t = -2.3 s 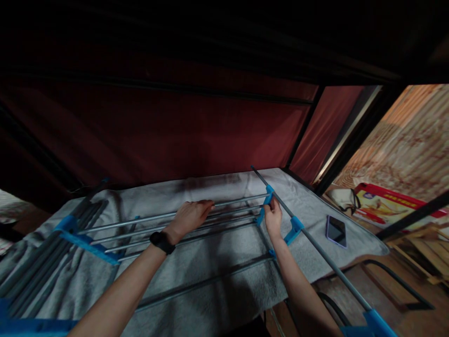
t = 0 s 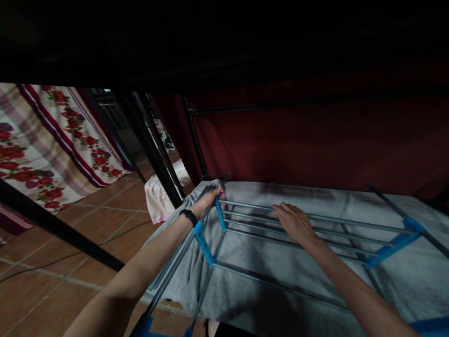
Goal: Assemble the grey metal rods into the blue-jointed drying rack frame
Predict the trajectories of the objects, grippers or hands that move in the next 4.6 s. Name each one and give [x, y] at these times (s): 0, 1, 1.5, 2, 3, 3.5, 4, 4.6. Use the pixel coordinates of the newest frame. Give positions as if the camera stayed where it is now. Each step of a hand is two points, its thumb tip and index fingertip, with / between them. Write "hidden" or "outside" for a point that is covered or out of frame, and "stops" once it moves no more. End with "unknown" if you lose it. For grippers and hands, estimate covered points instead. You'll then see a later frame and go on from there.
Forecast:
right hand: [275, 213]/[272, 211] [277, 213]/[273, 211] [277, 213]/[274, 212] [278, 213]/[274, 213] [274, 213]/[272, 206] [274, 213]/[272, 213] [273, 212]/[272, 211] [294, 214]/[286, 207]

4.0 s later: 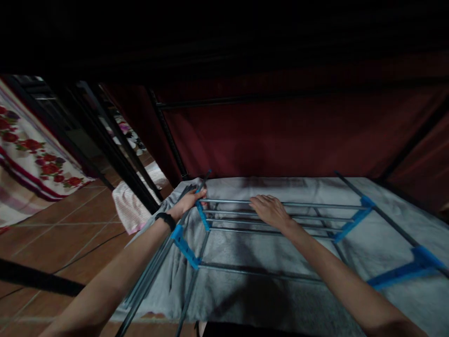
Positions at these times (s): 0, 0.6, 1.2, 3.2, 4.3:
right hand: [252, 206]/[251, 205] [271, 206]/[263, 200] [272, 205]/[265, 198] [274, 206]/[270, 202] [274, 205]/[271, 201]

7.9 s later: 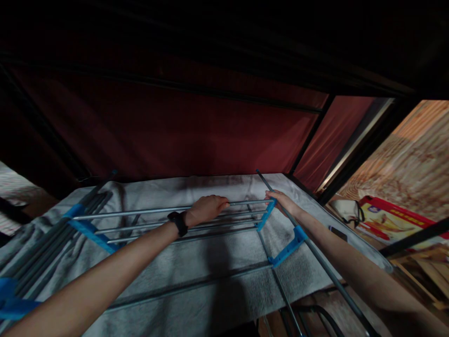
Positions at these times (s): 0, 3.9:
blue-jointed drying rack frame: [196, 259] [188, 271]
left hand: [227, 204]/[226, 209] [103, 210]/[96, 215]
right hand: [264, 192]/[266, 196] [264, 205]/[266, 199]

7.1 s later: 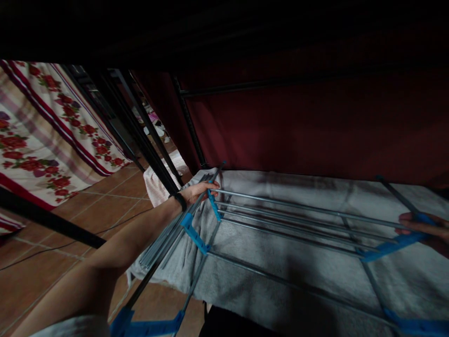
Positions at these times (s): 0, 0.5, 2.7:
left hand: [220, 189]/[218, 187] [220, 191]/[220, 187] [217, 174]/[219, 186]
right hand: [408, 225]/[407, 219] [409, 227]/[408, 220] [412, 211]/[399, 215]

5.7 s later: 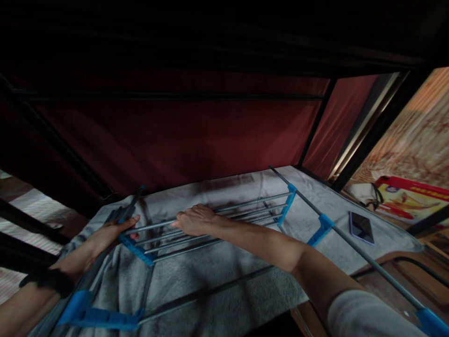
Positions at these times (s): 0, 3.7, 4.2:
right hand: [170, 227]/[179, 225] [249, 219]/[246, 215] [249, 219]/[246, 215]

